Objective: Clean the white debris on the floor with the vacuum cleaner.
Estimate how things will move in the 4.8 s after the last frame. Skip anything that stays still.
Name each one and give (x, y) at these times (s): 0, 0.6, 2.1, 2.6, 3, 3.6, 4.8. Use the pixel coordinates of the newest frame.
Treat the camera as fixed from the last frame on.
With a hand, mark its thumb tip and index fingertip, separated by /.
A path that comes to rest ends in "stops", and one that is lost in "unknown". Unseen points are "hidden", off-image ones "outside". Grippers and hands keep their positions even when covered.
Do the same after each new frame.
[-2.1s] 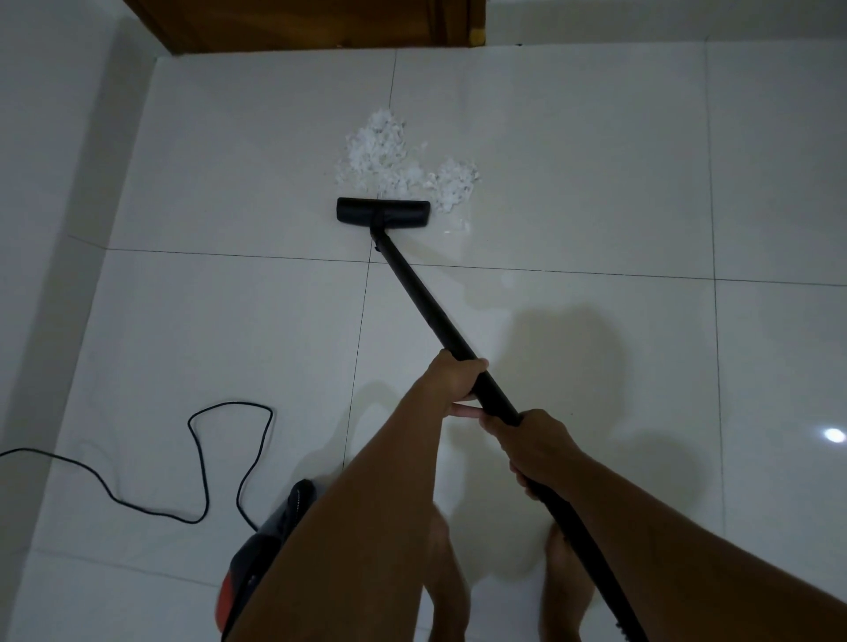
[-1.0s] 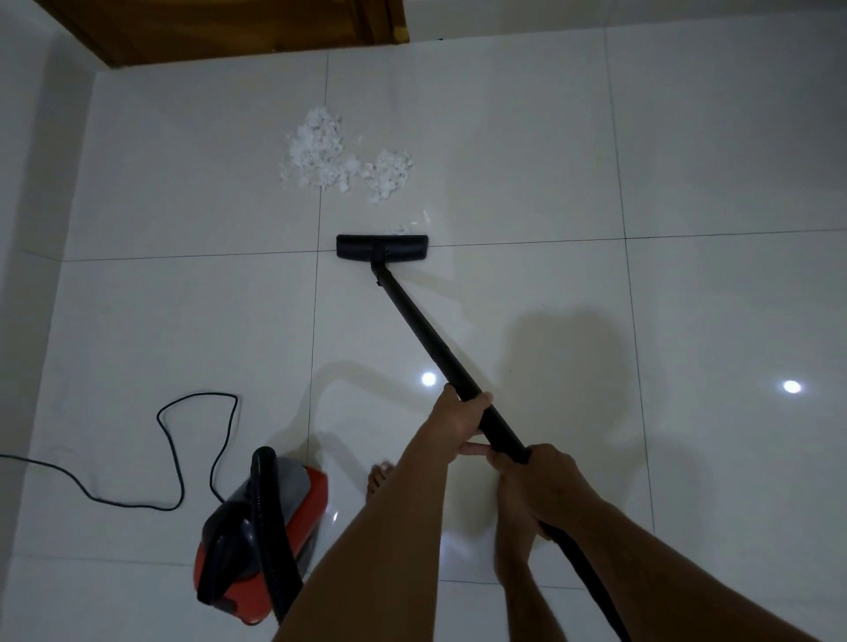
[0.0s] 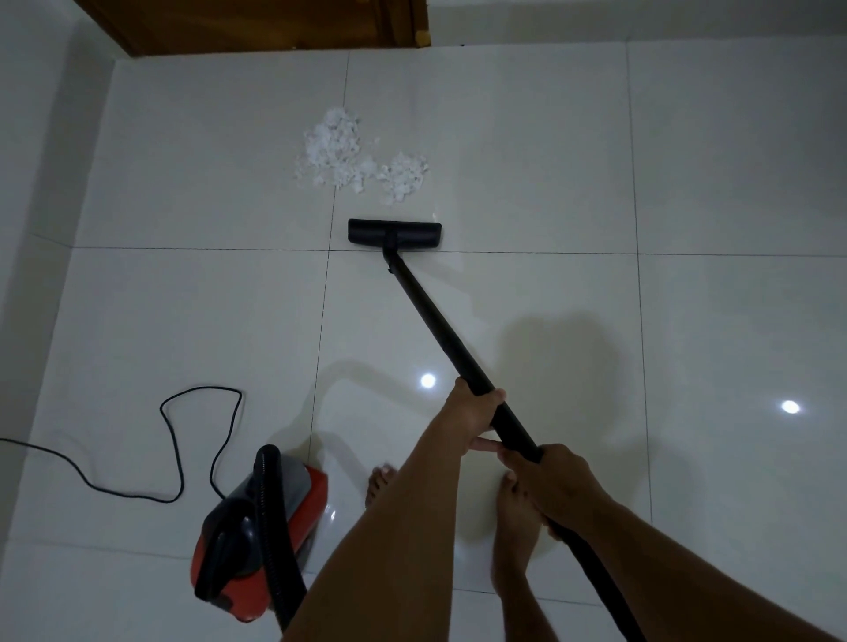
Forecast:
black vacuum wand with hose and floor head: (464, 363) (471, 341) (489, 323) (481, 278) (476, 311) (403, 288) (397, 296)
left hand: (504, 395)/(486, 388) (507, 367)/(490, 365) (527, 352)/(507, 348) (518, 306)/(501, 306) (517, 338)/(498, 338) (442, 310)/(434, 313) (436, 318)/(428, 322)
right hand: (502, 448)/(520, 475) (506, 416)/(526, 443) (525, 397)/(546, 424) (516, 345)/(537, 370) (517, 384)/(541, 407) (442, 348)/(468, 373) (432, 355)/(454, 380)

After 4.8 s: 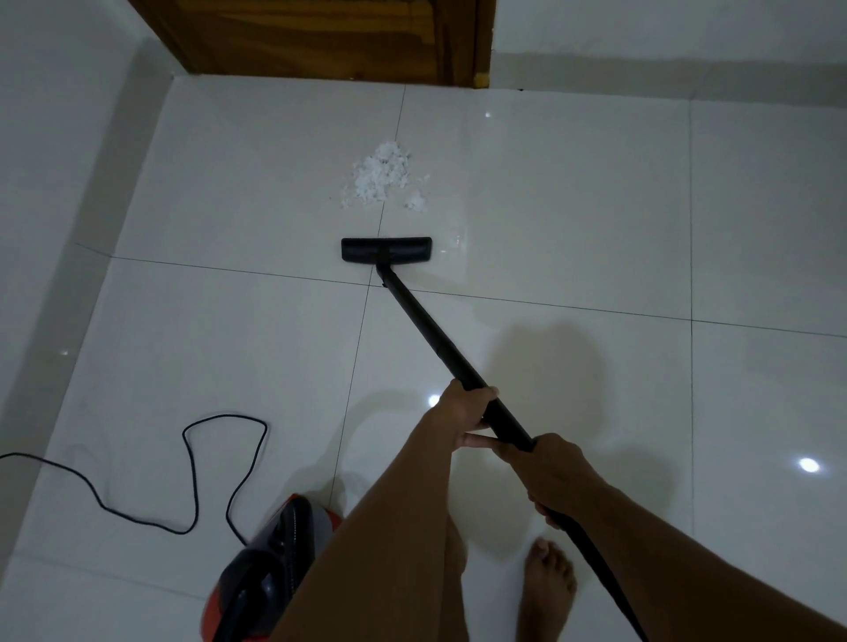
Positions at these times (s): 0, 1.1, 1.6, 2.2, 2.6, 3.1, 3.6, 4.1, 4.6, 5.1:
black vacuum wand with hose and floor head: (459, 367) (457, 322) (448, 327) (390, 305) (386, 280) (406, 285) (427, 273) (437, 247) (442, 237) (447, 245)
left hand: (499, 395)/(486, 393) (491, 349)/(482, 349) (482, 353)/(472, 353) (421, 328)/(417, 330) (416, 304)/(411, 306) (439, 311)/(432, 313) (457, 295)/(448, 297) (466, 269)/(456, 273) (470, 258)/(461, 263) (478, 268)/(470, 269)
right hand: (498, 441)/(519, 470) (485, 388)/(503, 416) (478, 393)/(496, 420) (412, 367)/(430, 393) (410, 341)/(425, 366) (433, 347)/(448, 380) (455, 331)/(470, 358) (463, 302)/(477, 328) (467, 291)/(482, 313) (476, 306)/(493, 331)

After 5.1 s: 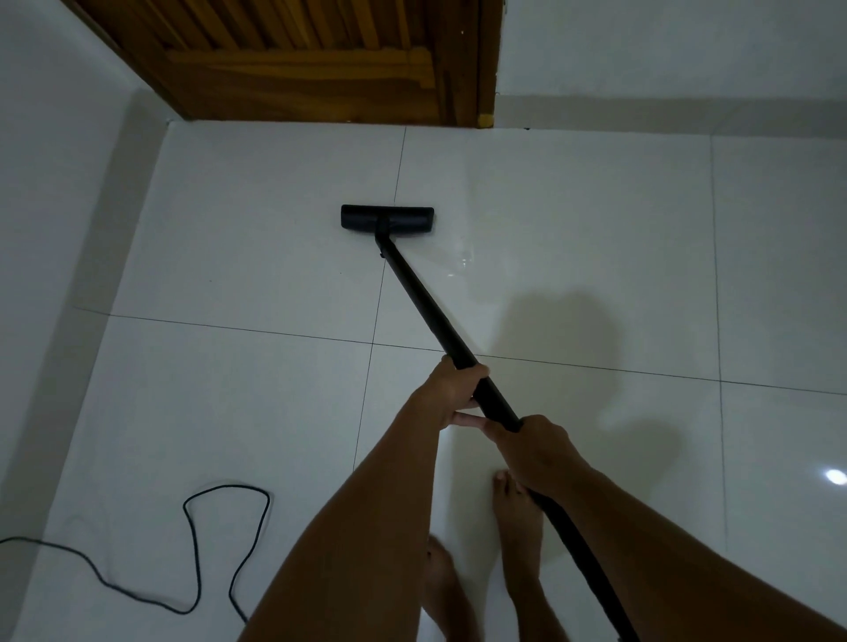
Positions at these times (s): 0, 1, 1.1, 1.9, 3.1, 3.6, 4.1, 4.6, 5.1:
black vacuum wand with hose and floor head: (453, 344) (478, 352) (464, 350) (350, 333) (447, 380) (504, 410) (514, 377) (529, 453) (537, 611)
left hand: (487, 371)/(478, 368) (509, 374)/(497, 371) (499, 374)/(487, 371) (380, 347)/(379, 349) (481, 408)/(469, 400) (532, 440)/(518, 429) (538, 405)/(527, 398) (558, 489)/(539, 468) outside/(546, 626)
right hand: (486, 420)/(506, 447) (508, 423)/(525, 447) (501, 424)/(518, 448) (383, 385)/(412, 402) (475, 461)/(493, 491) (525, 496)/(537, 521) (536, 454)/(547, 485) (550, 554)/(560, 576) outside

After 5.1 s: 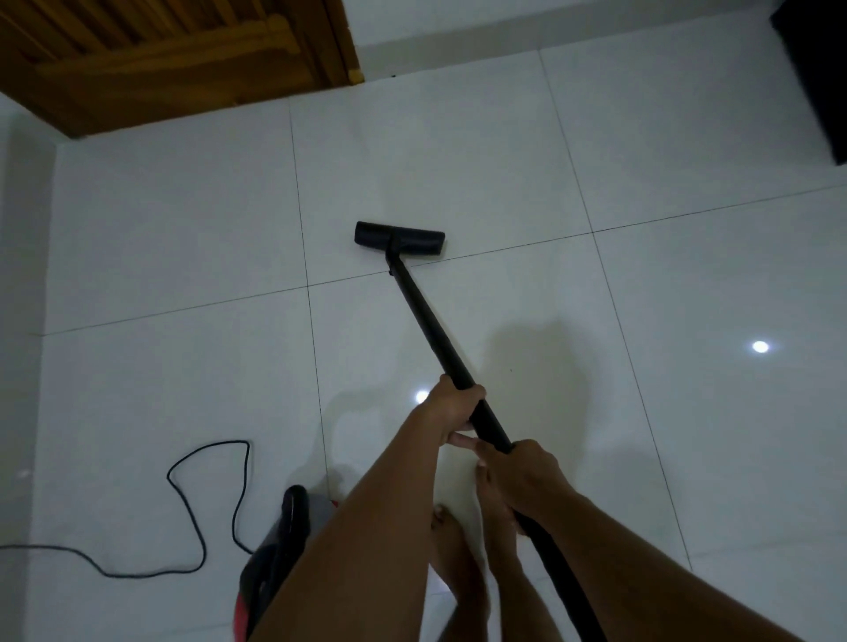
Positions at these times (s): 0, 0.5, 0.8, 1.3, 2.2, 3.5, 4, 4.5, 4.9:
black vacuum wand with hose and floor head: (455, 368) (468, 368) (472, 348) (479, 326) (340, 346) (325, 308) (424, 398) (475, 450) (461, 407)
left hand: (483, 394)/(470, 386) (493, 392)/(484, 388) (494, 371)/(485, 370) (501, 346)/(494, 346) (367, 355)/(364, 364) (349, 319)/(349, 327) (447, 413)/(440, 417) (498, 470)/(488, 473) (483, 421)/(476, 428)
right hand: (480, 443)/(498, 464) (487, 435)/(503, 457) (489, 412)/(504, 440) (492, 377)/(504, 387) (353, 400)/(364, 407) (329, 354)/(341, 364) (420, 462)/(433, 470) (478, 525)/(489, 534) (465, 471)/(472, 482)

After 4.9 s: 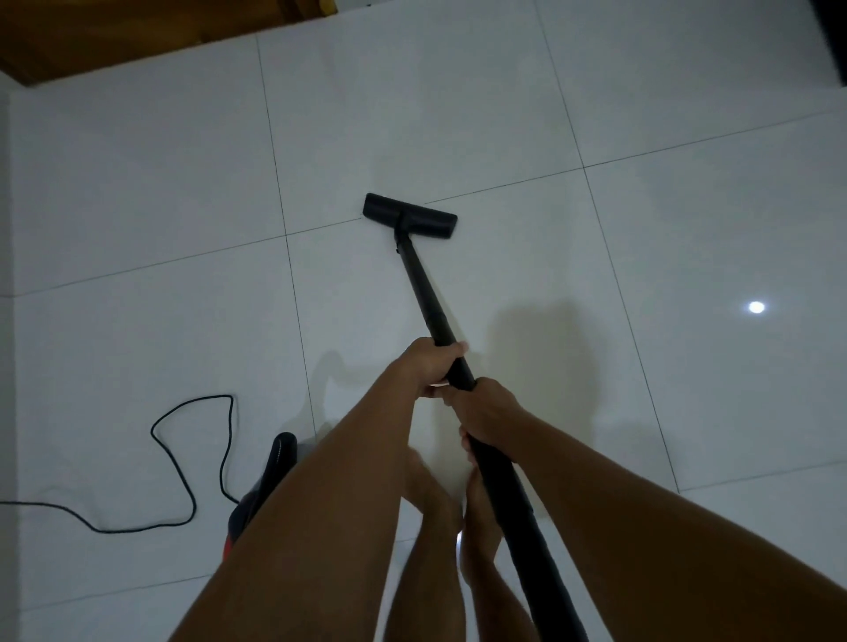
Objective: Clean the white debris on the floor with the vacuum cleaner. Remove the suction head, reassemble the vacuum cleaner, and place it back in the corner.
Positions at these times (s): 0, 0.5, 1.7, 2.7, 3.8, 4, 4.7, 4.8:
black vacuum wand with hose and floor head: (441, 331) (423, 292) (290, 305) outside hidden hidden outside outside
left hand: (464, 345)/(457, 356) (430, 279)/(419, 257) (244, 566)/(179, 380) unknown
right hand: (444, 393)/(453, 407) (411, 334)/(423, 343) (237, 289)/(258, 302) outside/(39, 221) outside unknown

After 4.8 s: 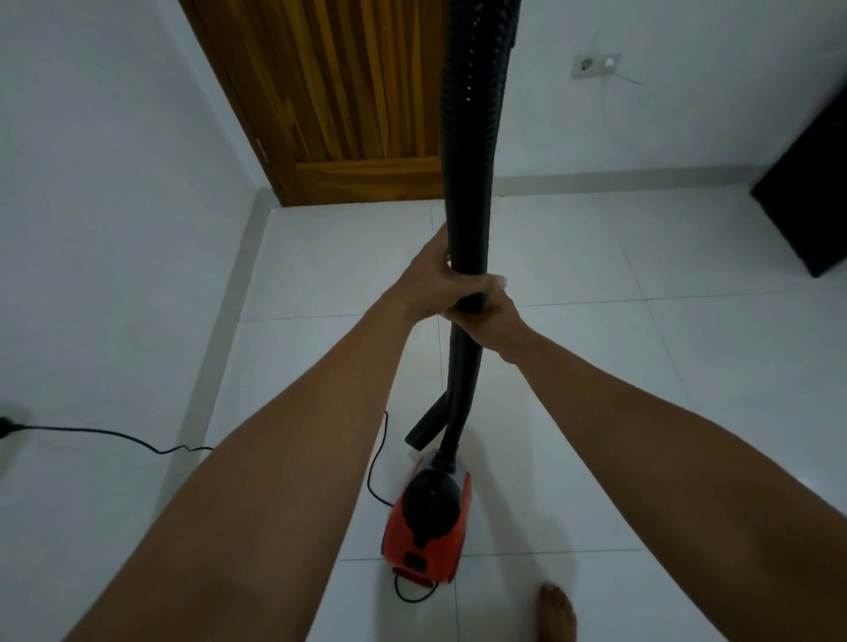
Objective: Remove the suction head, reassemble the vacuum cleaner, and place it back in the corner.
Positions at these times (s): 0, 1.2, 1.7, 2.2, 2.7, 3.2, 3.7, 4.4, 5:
black vacuum wand with hose and floor head: (467, 271) (467, 340) (461, 363) (445, 357) (445, 362) (441, 364) (438, 365) (444, 371) (404, 293)
red and black vacuum cleaner body: (427, 519) (427, 519) (427, 519) (427, 519) (427, 519) (427, 519) (427, 519) (435, 519) (397, 485)
left hand: (506, 283)/(481, 238) (496, 322)/(484, 309) (475, 366)/(460, 340) (420, 496)/(405, 462) (416, 558)/(409, 488) (415, 558)/(405, 489) (414, 558)/(402, 486) (442, 485)/(439, 489) (408, 424)/(400, 438)
right hand: (437, 304)/(454, 282) (446, 358)/(456, 329) (440, 372)/(448, 339) (429, 376)/(441, 346) (430, 379)/(440, 350) (425, 379)/(435, 349) (424, 383)/(433, 355) (430, 390)/(439, 366) (384, 315)/(397, 282)

